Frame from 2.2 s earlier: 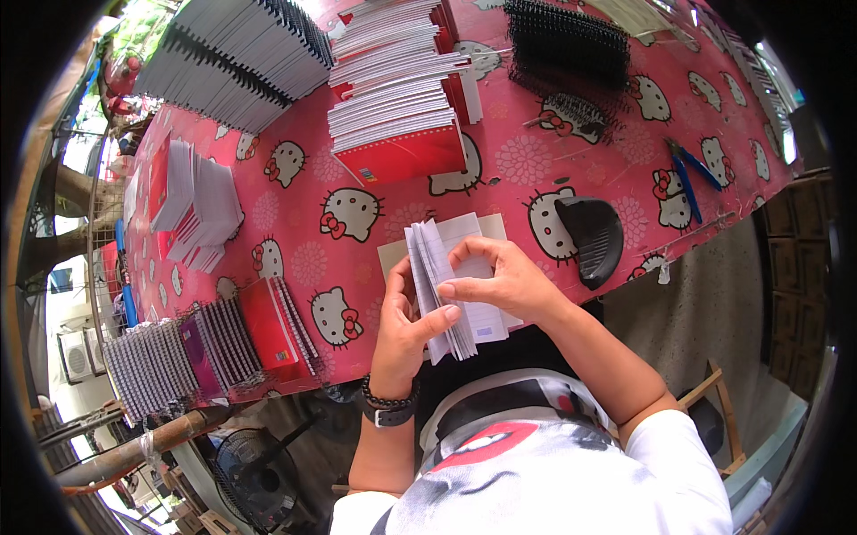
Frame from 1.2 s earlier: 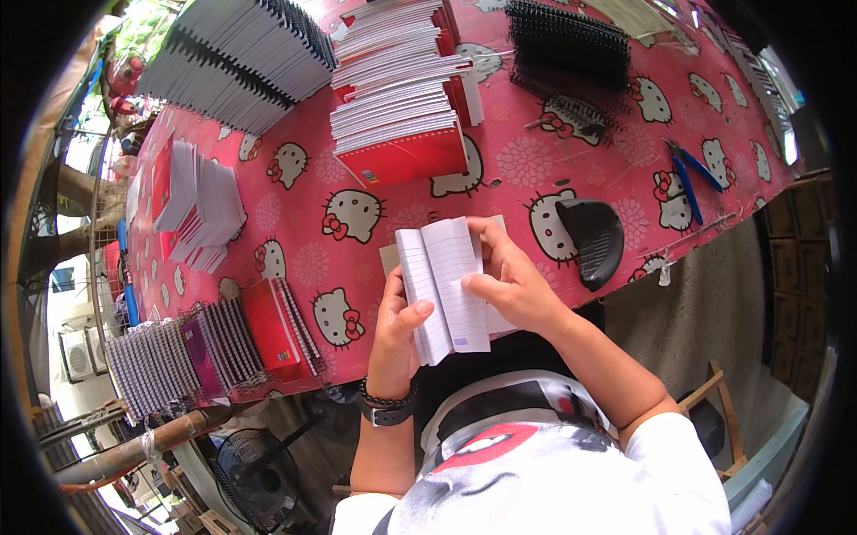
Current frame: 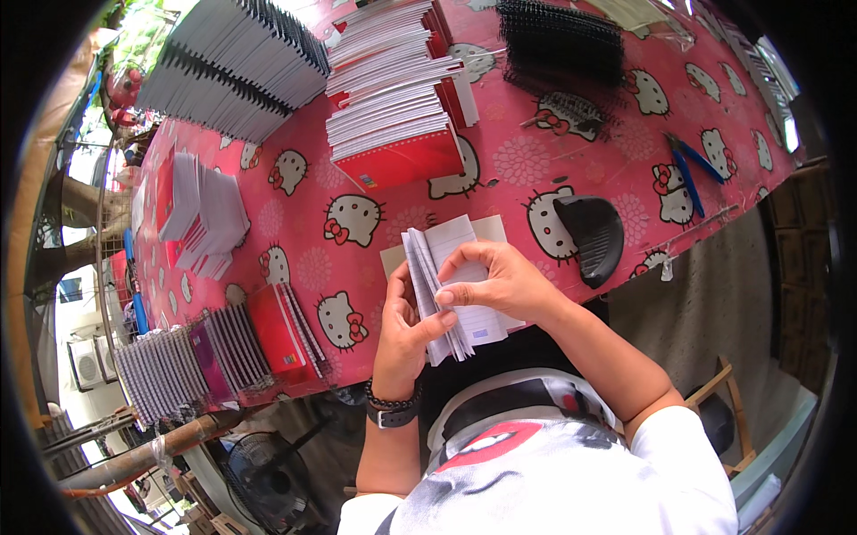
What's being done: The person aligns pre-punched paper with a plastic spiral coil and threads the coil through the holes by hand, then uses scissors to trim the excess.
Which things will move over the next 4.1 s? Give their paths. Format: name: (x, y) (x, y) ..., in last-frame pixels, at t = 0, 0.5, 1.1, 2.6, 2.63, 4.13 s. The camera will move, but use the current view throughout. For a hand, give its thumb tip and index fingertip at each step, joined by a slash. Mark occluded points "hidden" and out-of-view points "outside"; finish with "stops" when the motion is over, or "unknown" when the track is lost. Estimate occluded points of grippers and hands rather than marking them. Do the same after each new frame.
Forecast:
left hand: (452, 317)/(423, 257) (450, 317)/(423, 259) (450, 317)/(423, 259) (445, 314)/(424, 262) (445, 314)/(423, 262) (426, 302)/(423, 257)
right hand: (437, 300)/(450, 285) (438, 297)/(447, 283) (440, 296)/(448, 281) (442, 295)/(449, 279) (441, 295)/(449, 280) (461, 283)/(443, 260)

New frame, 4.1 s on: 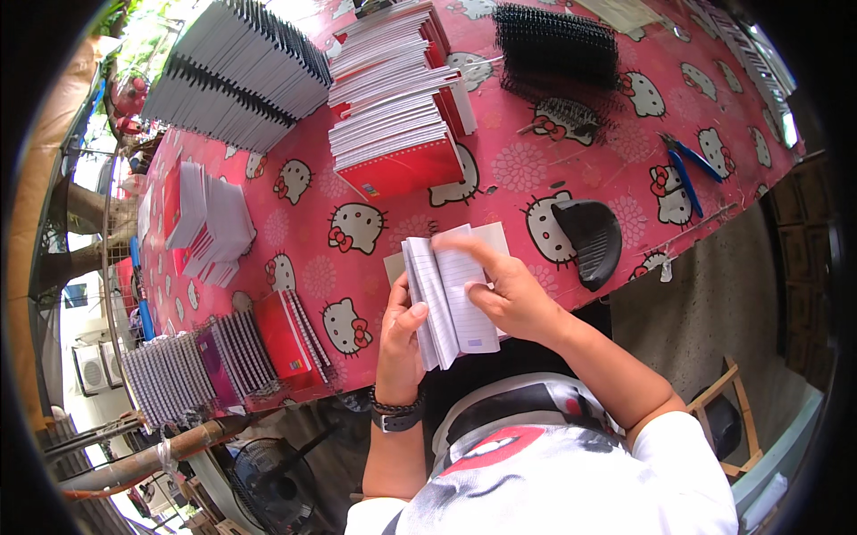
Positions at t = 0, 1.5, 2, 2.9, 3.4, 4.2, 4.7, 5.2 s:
left hand: (427, 307)/(424, 264) (451, 315)/(422, 265) (455, 316)/(423, 262) (456, 316)/(423, 262) (448, 317)/(420, 265) (459, 314)/(426, 261) stops
right hand: (461, 288)/(443, 266) (436, 302)/(450, 288) (434, 304)/(450, 288) (437, 301)/(453, 288) stops

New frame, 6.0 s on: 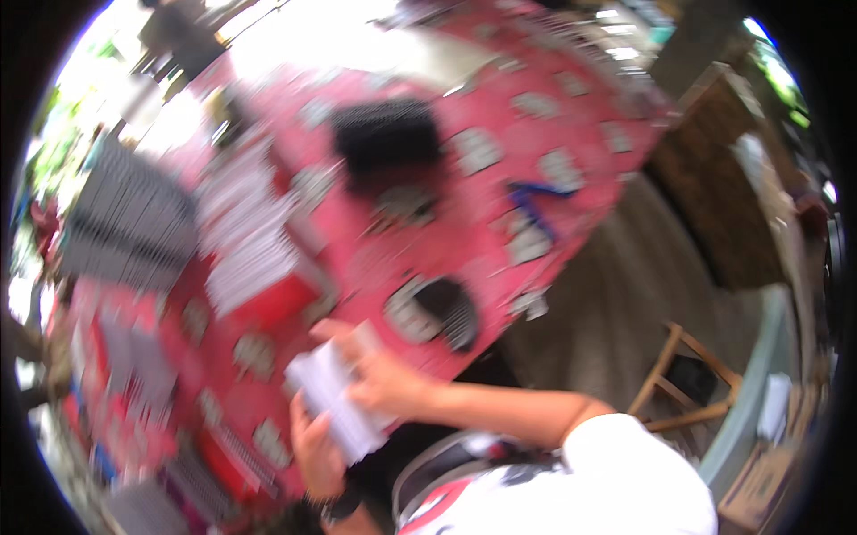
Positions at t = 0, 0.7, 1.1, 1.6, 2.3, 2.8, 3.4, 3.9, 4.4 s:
small spiral notebook with lined pages: (337, 396) (343, 366) (349, 388) (342, 403) stops
left hand: (320, 419)/(310, 381) (319, 421)/(312, 391) (339, 412)/(320, 370) (353, 418)/(317, 378) (345, 421)/(312, 379) (343, 422)/(312, 381) (343, 423)/(316, 381) (350, 419)/(314, 379) unknown
right hand: (354, 389)/(322, 338) (328, 391)/(320, 387) (360, 385)/(340, 385) (330, 414)/(345, 402) (332, 413)/(341, 398) (333, 412)/(340, 398) (340, 394)/(323, 380) (331, 412)/(341, 400) (332, 410)/(342, 398)

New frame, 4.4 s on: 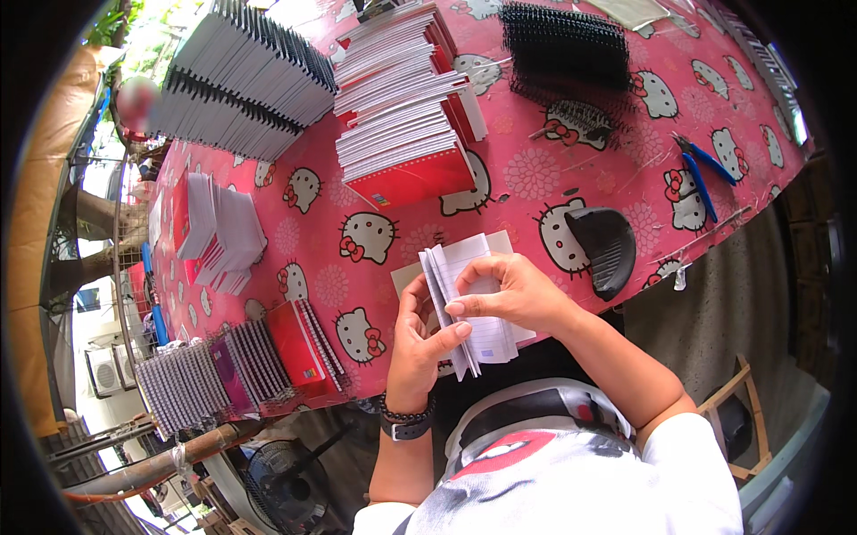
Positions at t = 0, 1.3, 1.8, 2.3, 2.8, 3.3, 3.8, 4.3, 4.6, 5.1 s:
right hand: (452, 311)/(462, 300) (471, 292)/(454, 250) (447, 313)/(461, 297) (451, 311)/(462, 298) stops

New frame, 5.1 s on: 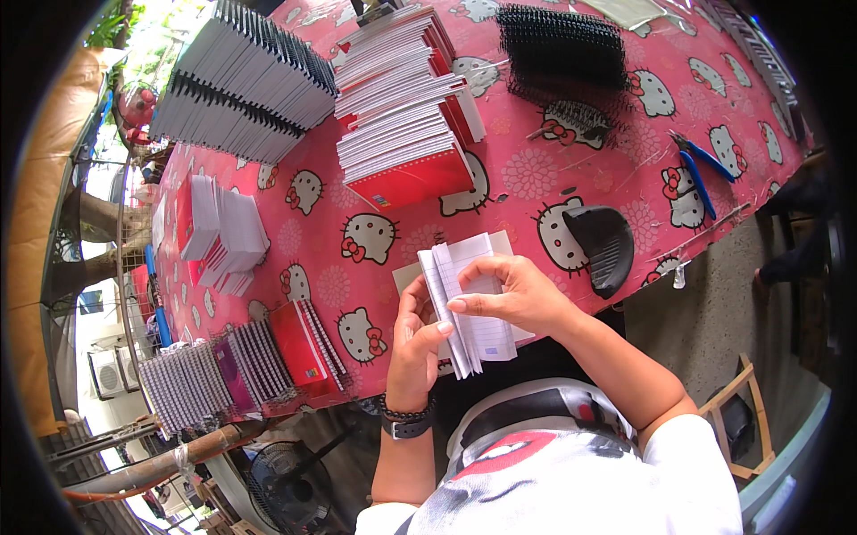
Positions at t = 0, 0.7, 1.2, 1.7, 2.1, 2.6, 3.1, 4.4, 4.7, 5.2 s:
small spiral notebook with lined pages: (463, 302) (464, 304) (465, 302) (465, 303) (465, 303) (465, 303) (464, 303) (434, 277) (433, 272) (461, 320)
left hand: (446, 325)/(434, 273) (454, 320)/(437, 272) (463, 323)/(439, 272) (461, 325)/(438, 273) (459, 324)/(438, 272) (459, 324)/(439, 272) (453, 322)/(435, 273) (476, 312)/(449, 257) (465, 307)/(438, 253) (463, 308)/(451, 271)
right hand: (453, 307)/(461, 291) (482, 290)/(454, 269) (450, 311)/(465, 302) (453, 310)/(462, 300) (451, 312)/(463, 299) (451, 310)/(464, 300) (451, 306)/(462, 296) (480, 316)/(474, 280) (476, 261)/(467, 237) (472, 343)/(464, 312)

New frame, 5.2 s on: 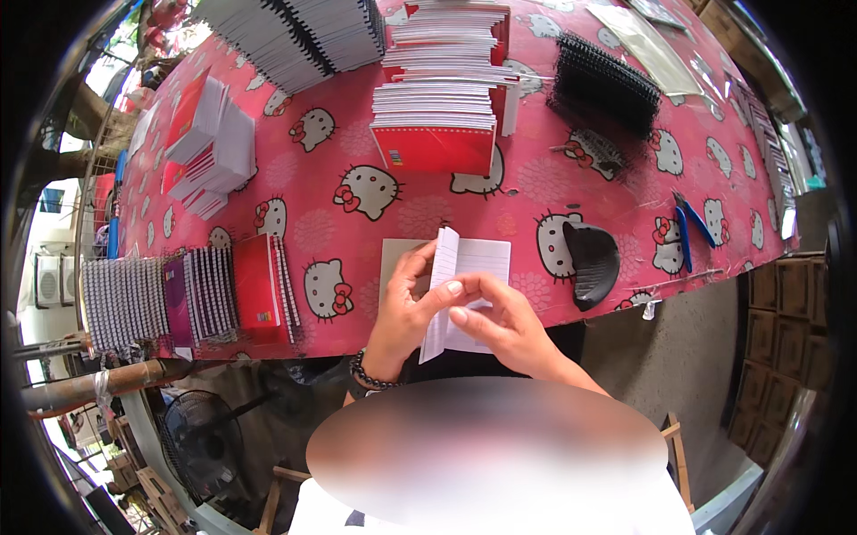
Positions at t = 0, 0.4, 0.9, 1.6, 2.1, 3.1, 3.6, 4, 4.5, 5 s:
small spiral notebook with lined pages: (445, 294) (431, 289) (434, 289) (411, 296) (407, 304) (408, 294) (412, 260) (406, 252) stops
left hand: (449, 283)/(443, 246) (404, 269)/(419, 259) (392, 281)/(389, 244) (429, 299)/(389, 257) (413, 320)/(392, 263) (431, 354)/(393, 279) (447, 290)/(398, 223) (434, 292)/(408, 241) (435, 294)/(410, 248) (430, 299)/(411, 241)
right hand: (454, 318)/(450, 287) (435, 295)/(436, 271) (474, 277)/(468, 259) (457, 284)/(451, 270) (397, 301)/(409, 286) (423, 360)/(416, 314) (433, 282)/(431, 264) (416, 294)/(426, 264) (415, 303)/(428, 258) (426, 271)/(433, 240)

